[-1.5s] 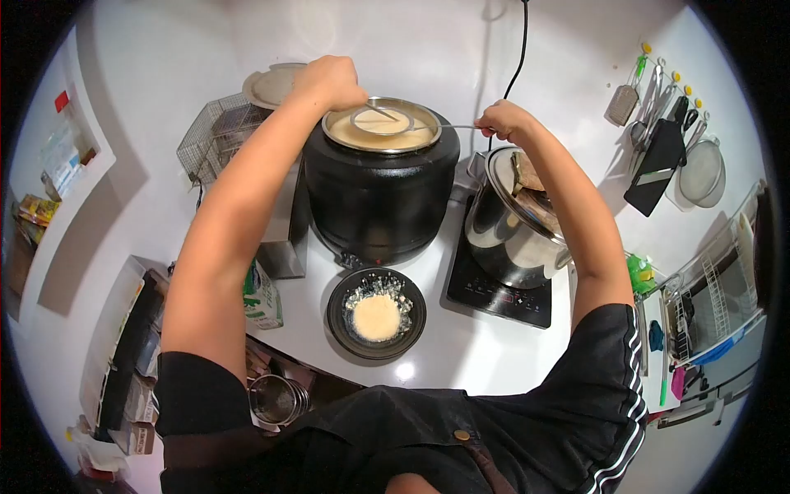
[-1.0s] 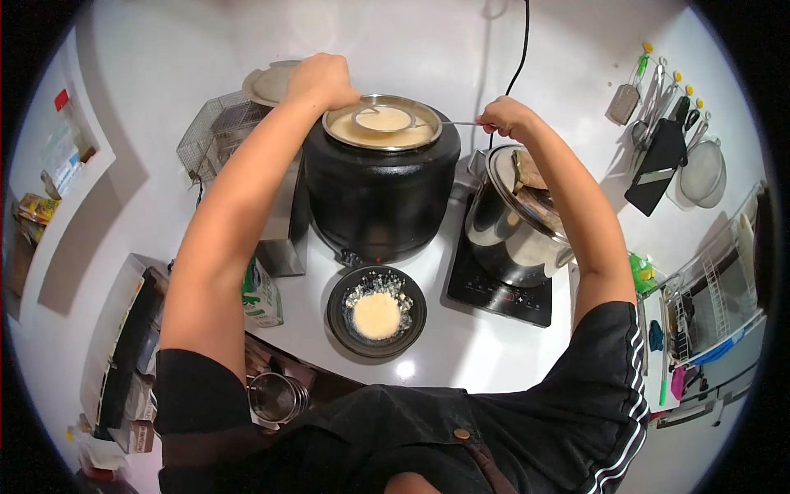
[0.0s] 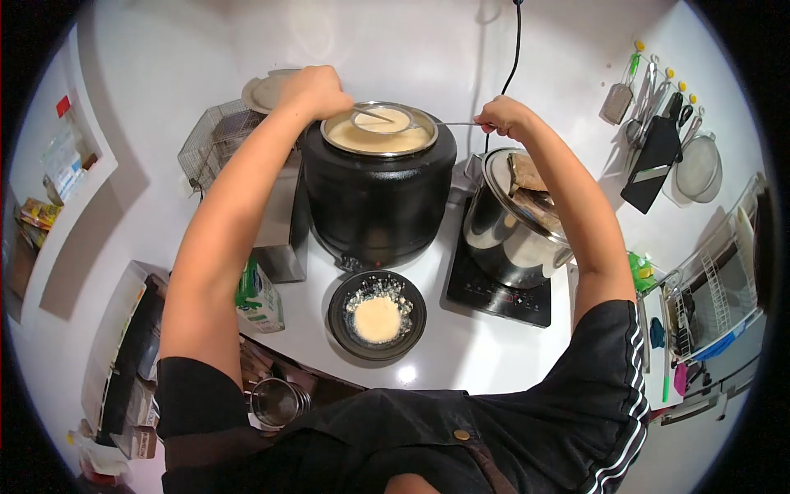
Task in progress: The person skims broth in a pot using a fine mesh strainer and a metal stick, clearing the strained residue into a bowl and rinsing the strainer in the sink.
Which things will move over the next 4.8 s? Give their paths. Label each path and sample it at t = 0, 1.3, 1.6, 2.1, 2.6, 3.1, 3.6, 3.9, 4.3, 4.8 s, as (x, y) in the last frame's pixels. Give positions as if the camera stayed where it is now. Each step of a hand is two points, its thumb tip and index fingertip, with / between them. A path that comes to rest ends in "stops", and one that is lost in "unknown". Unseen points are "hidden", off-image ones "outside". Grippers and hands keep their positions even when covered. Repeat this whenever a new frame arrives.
fine mesh skimmer strainer: (385, 120) (386, 117) (385, 117) (385, 117) (388, 117) (390, 117) (392, 115) (407, 115) (407, 115) (386, 114)
thin metal stick: (367, 112) (355, 112) (367, 112) (374, 110) (373, 112) (352, 114) (344, 107) (348, 106) (340, 112) (352, 120)
left hand: (335, 101)/(326, 100) (323, 101)/(315, 98) (334, 101)/(329, 99) (347, 103)/(342, 100) (347, 104)/(341, 98) (313, 100)/(310, 97) (309, 100)/(307, 100) (309, 104)/(309, 104) (301, 115)/(300, 114) (318, 115)/(315, 115)
right hand: (474, 117)/(490, 127) (474, 114)/(490, 122) (474, 115)/(489, 123) (472, 115)/(487, 123) (474, 117)/(491, 125) (477, 115)/(492, 123) (480, 118)/(492, 125) (487, 111)/(492, 120) (489, 108)/(494, 117) (480, 118)/(491, 128)

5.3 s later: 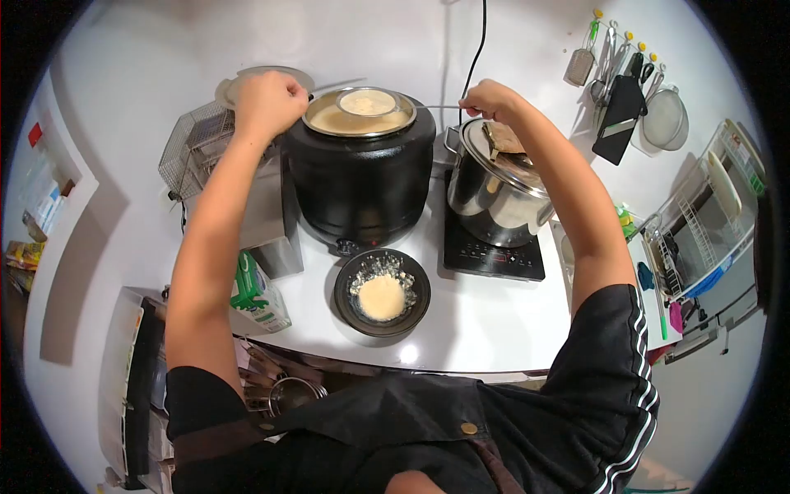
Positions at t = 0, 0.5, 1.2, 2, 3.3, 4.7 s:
fine mesh skimmer strainer: (370, 103) (388, 108) (633, 207) hidden (642, 207) (382, 108)
thin metal stick: (331, 85) (343, 109) (624, 228) (563, 313) (525, 315) (365, 293)
left hand: (297, 92)/(296, 90) (312, 122)/(305, 126) (622, 233)/(613, 229) (550, 332)/(544, 336) (500, 339)/(497, 340) (340, 337)/(344, 339)
right hand: (460, 104)/(475, 114) (473, 127)/(482, 137) (669, 263)/(666, 267) (604, 274)/(602, 276) (650, 286)/(652, 280) (389, 102)/(392, 100)

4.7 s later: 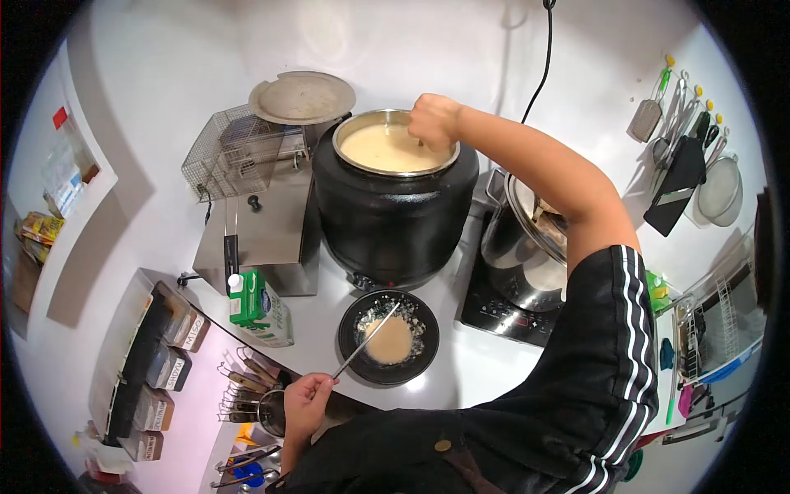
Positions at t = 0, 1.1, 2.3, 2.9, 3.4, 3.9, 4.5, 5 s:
fine mesh skimmer strainer: (421, 142) (423, 147) (378, 144) (388, 142) stops
thin metal stick: (364, 342) (357, 338) (366, 340) (370, 339) (335, 293) (351, 158) (375, 143) (385, 134)
left hand: (328, 381)/(333, 382) (322, 376)/(328, 378) (329, 376)/(335, 378) (333, 375)/(338, 378) (290, 336)/(289, 335) (317, 154)/(311, 153) (340, 131)/(339, 126) (360, 115)/(355, 109)
right hand: (430, 136)/(433, 134) (450, 122)/(458, 134) (460, 134)/(471, 143) (471, 138)/(486, 146) (478, 144)/(493, 138) (477, 141)/(492, 149) stops

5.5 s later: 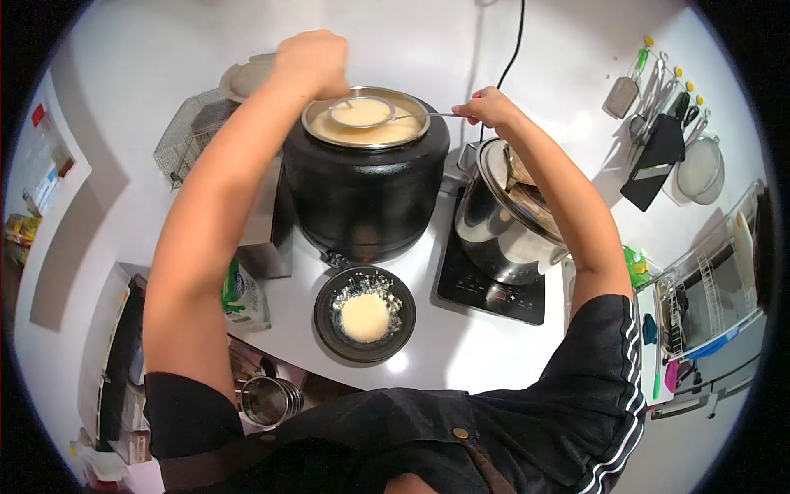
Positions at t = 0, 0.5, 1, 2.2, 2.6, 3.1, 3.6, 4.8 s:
thin metal stick: (347, 101) (352, 102) (369, 104) (346, 95) (356, 94) (352, 99) (348, 103) (373, 98)
left hand: (335, 83)/(326, 70) (332, 74)/(325, 70) (350, 73)/(344, 67) (339, 62)/(332, 55) (344, 72)/(340, 63) (343, 67)/(341, 58) (336, 71)/(333, 61) (356, 72)/(353, 64)

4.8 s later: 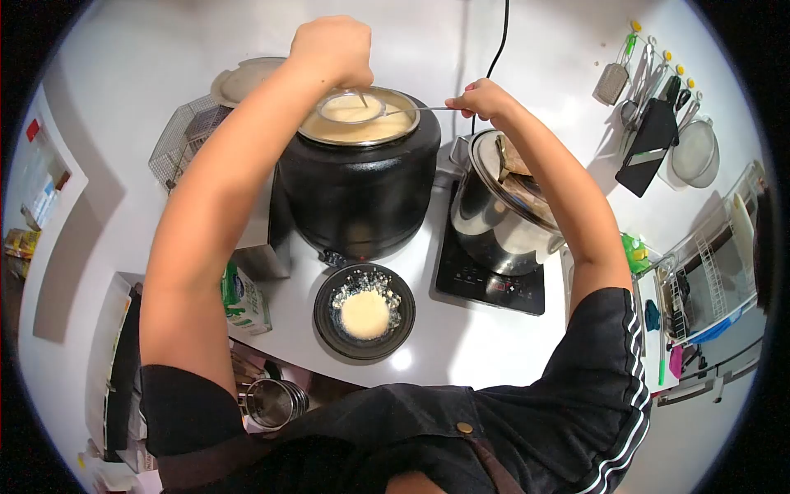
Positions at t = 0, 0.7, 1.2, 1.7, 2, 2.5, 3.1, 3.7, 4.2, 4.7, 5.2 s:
thin metal stick: (360, 96) (342, 100) (343, 100) (352, 96) (348, 88) (342, 90) (350, 102) (347, 101) (340, 99) (340, 111) (336, 111)
left hand: (342, 72)/(339, 64) (319, 69)/(315, 62) (316, 70)/(314, 64) (326, 66)/(323, 62) (339, 58)/(331, 54) (330, 64)/(328, 55) (329, 73)/(328, 64) (317, 79)/(310, 78) (314, 98)/(311, 96) (310, 114)/(308, 114) (307, 115)/(303, 116)
right hand: (447, 103)/(463, 110) (453, 102)/(469, 111) (455, 103)/(476, 108) (460, 105)/(480, 110) (453, 103)/(475, 108) (452, 103)/(473, 109) (452, 106)/(469, 114) (456, 108)/(472, 117) (456, 103)/(477, 110) (458, 105)/(474, 112) (455, 95)/(475, 103)

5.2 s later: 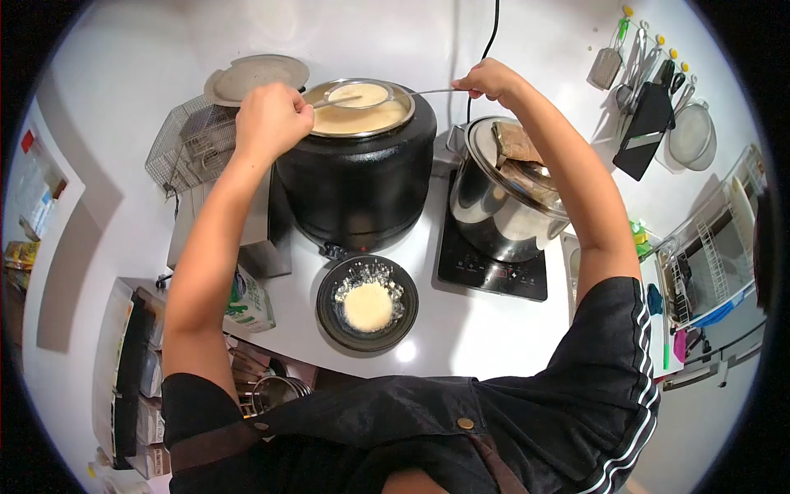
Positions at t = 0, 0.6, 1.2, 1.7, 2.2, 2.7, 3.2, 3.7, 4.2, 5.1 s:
thin metal stick: (331, 103) (327, 103) (327, 108) (321, 104) (335, 100) (344, 99) (345, 99) (322, 103) (322, 97) (318, 115)
left hand: (302, 108)/(298, 108) (297, 110)/(294, 111) (298, 113)/(291, 113) (289, 112)/(285, 113) (301, 97)/(298, 97) (311, 96)/(306, 98) (318, 99)/(310, 98) (291, 107)/(285, 108) (286, 106)/(277, 109) (283, 128)/(276, 127)
right hand: (450, 83)/(469, 90) (450, 89)/(467, 94) (456, 90)/(471, 95) (456, 90)/(472, 96) (455, 88)/(473, 95) (453, 88)/(468, 93) (453, 89)/(470, 95) (455, 93)/(471, 98) (458, 93)/(475, 101) (457, 113)/(473, 123)

